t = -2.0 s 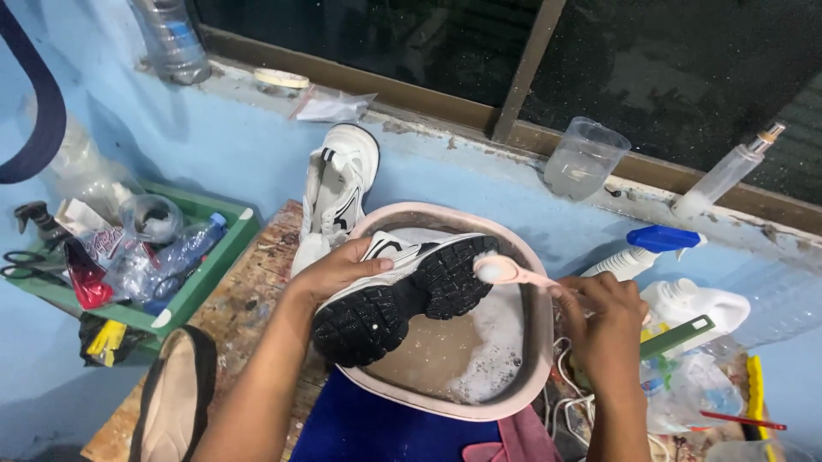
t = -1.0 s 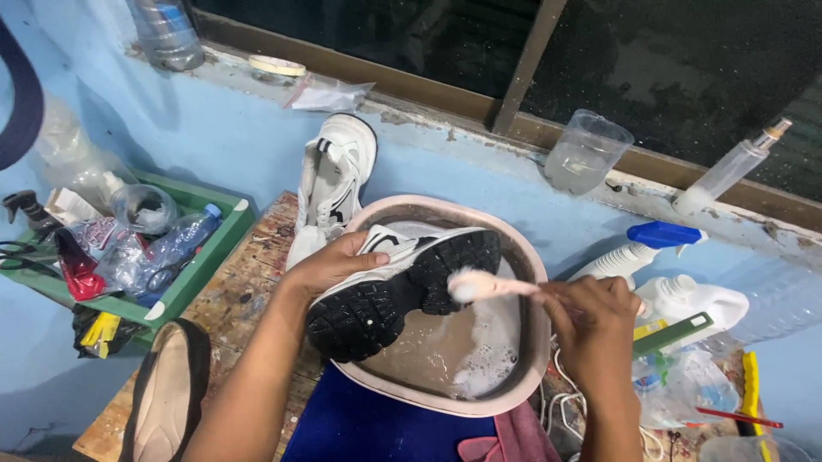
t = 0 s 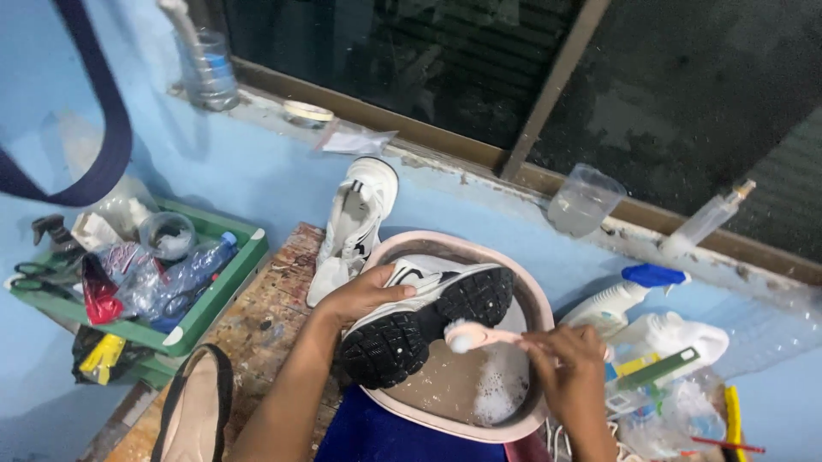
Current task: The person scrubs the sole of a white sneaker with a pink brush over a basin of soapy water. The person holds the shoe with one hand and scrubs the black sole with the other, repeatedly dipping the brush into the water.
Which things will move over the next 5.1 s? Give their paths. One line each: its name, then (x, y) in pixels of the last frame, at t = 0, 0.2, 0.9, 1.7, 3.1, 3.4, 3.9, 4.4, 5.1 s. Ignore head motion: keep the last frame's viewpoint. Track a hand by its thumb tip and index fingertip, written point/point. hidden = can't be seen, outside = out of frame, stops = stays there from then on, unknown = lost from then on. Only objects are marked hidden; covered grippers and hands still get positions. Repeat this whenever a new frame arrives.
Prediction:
white sneaker with black sole: (425, 318) (422, 315) (422, 315) (424, 315) (425, 306) (420, 291) (421, 288) (420, 292) (421, 284)
pink scrub brush: (491, 336) (494, 329) (499, 345) (532, 300) (500, 357) (491, 341) (457, 320) (492, 310) (483, 350)
left hand: (414, 290)/(422, 280) (411, 292)/(421, 282) (411, 289)/(417, 277) (392, 292)/(399, 287) (397, 278)/(402, 273) (407, 265)/(411, 260) (406, 264)/(408, 260) (406, 265)/(408, 258) (395, 258)/(394, 256)
right hand: (522, 349)/(522, 336) (532, 344)/(526, 343) (529, 355)/(528, 351) (559, 320)/(560, 315) (527, 370)/(532, 360) (516, 348)/(517, 343) (482, 330)/(484, 326) (516, 319)/(521, 321) (514, 356)/(510, 353)

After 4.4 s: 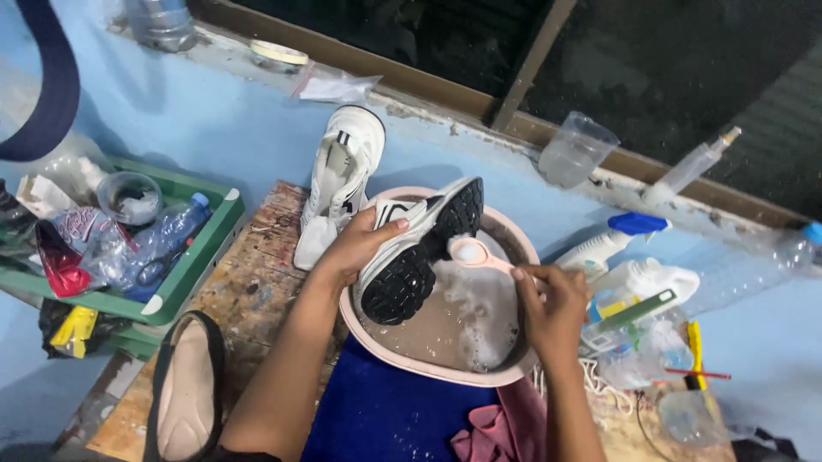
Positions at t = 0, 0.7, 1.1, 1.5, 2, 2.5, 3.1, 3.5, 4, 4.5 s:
white sneaker with black sole: (417, 248) (416, 240) (421, 242) (423, 245) (422, 247) (420, 267) (422, 270) stops
pink scrub brush: (492, 262) (482, 302) (450, 280) (443, 287) (472, 320) (516, 237) (511, 258) (531, 242) (548, 238) (565, 244)
left hand: (403, 220)/(403, 213) (389, 214)/(387, 212) (405, 217)/(405, 214) (410, 218)/(410, 213) (388, 222)/(389, 218) (389, 231)/(392, 225) (386, 239)/(389, 233) (389, 239)/(393, 232) (390, 238)/(396, 230) (382, 246)/(388, 239)
right hand: (517, 270)/(521, 271) (512, 306)/(509, 302) (481, 282)/(475, 277) (469, 293)/(468, 287) (504, 319)/(500, 318) (541, 251)/(542, 247) (542, 268)/(544, 263) (553, 256)/(556, 257) (573, 249)/(578, 251) (596, 261)/(605, 265)

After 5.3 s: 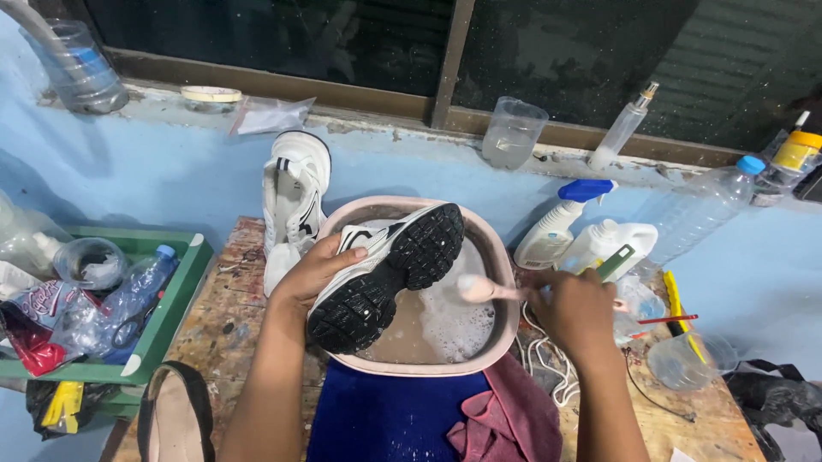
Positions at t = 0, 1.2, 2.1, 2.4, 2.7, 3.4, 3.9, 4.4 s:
pink scrub brush: (501, 293) (466, 306) (478, 245) (465, 269) (464, 268) (466, 266) (476, 224) (503, 230)
left hand: (347, 247)/(352, 242) (346, 252)/(350, 245) (352, 250)/(359, 242) (342, 255)/(349, 247) (352, 246)/(360, 242) (354, 242)/(362, 244) (345, 243)/(355, 242) (360, 241)/(369, 245)
right hand: (529, 292)/(533, 290) (486, 304)/(492, 295) (510, 246)/(517, 249) (491, 266)/(495, 264) (487, 264)/(490, 264) (496, 267)/(495, 266) (500, 234)/(499, 235) (529, 233)/(534, 238)

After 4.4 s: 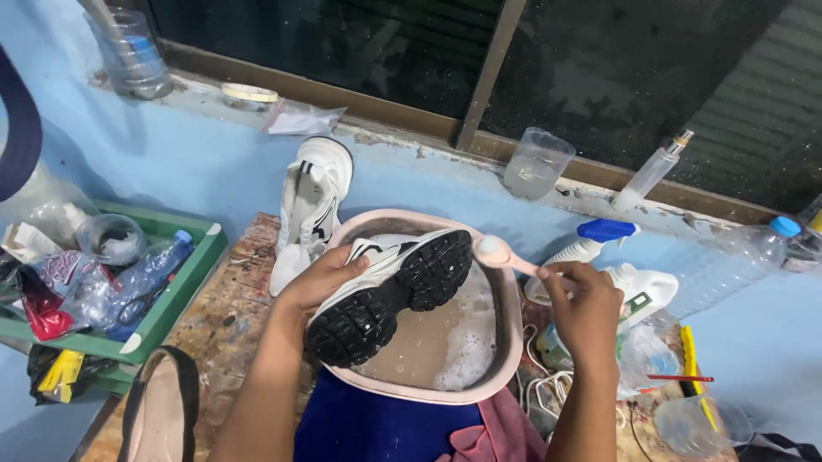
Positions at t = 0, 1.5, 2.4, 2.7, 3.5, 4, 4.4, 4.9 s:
pink scrub brush: (514, 262) (479, 267) (479, 274) (472, 269) (469, 313) (466, 284) (476, 334) (496, 271)
left hand: (367, 254)/(376, 259) (386, 259)/(388, 258) (383, 262)/(388, 260) (386, 258)/(392, 259) (385, 268)/(385, 263) stops
right hand: (540, 269)/(545, 274) (509, 283)/(507, 276) (506, 288)/(502, 282) (500, 283)/(501, 278) (495, 318)/(491, 312) (492, 292)/(493, 289) (506, 332)/(501, 332) (523, 282)/(524, 280)

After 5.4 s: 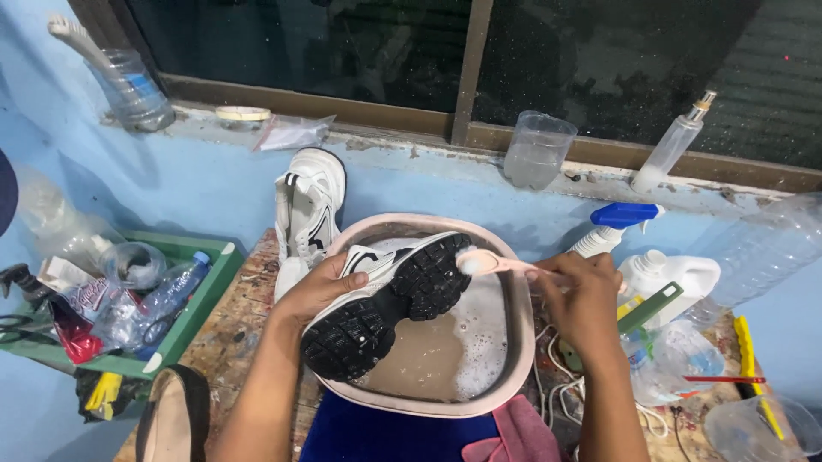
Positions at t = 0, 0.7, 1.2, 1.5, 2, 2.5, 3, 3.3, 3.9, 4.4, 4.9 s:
pink scrub brush: (503, 264) (481, 271) (441, 297) (444, 298) (452, 325) (477, 264) (477, 268) (462, 331) (484, 270) (493, 268) (496, 272)
right hand: (533, 278)/(532, 275) (507, 281)/(509, 276) (469, 295)/(466, 292) (471, 297)/(471, 296) (475, 323)/(477, 320) (506, 280)/(509, 271) (502, 277)/(506, 271) (489, 330)/(489, 328) (509, 284)/(510, 280) (520, 276)/(518, 274) (526, 286)/(520, 282)

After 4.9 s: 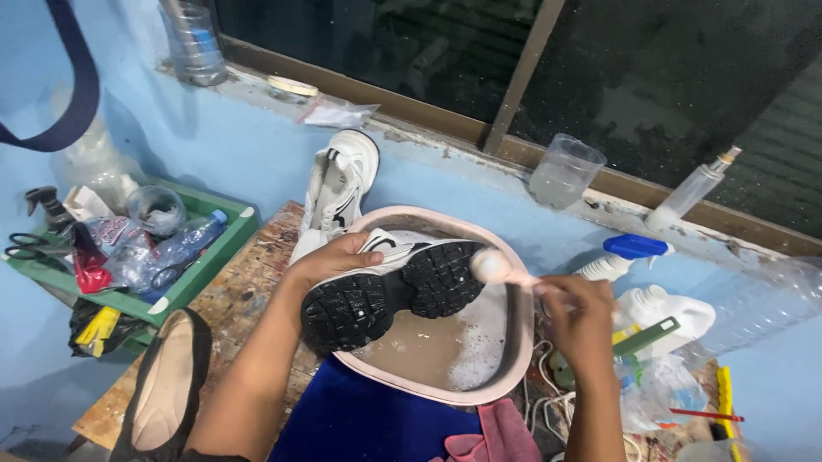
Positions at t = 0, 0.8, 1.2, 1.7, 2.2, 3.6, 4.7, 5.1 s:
pink scrub brush: (514, 275) (496, 295) (512, 277) (522, 278) (505, 294) (502, 297) (455, 348) (481, 303)
right hand: (540, 291)/(535, 287) (532, 293)/(528, 291) (536, 289)/(536, 286) (549, 284)/(548, 280) (530, 300)/(529, 297) (529, 297)/(529, 295) (472, 344)/(476, 340) (507, 308)/(507, 296)

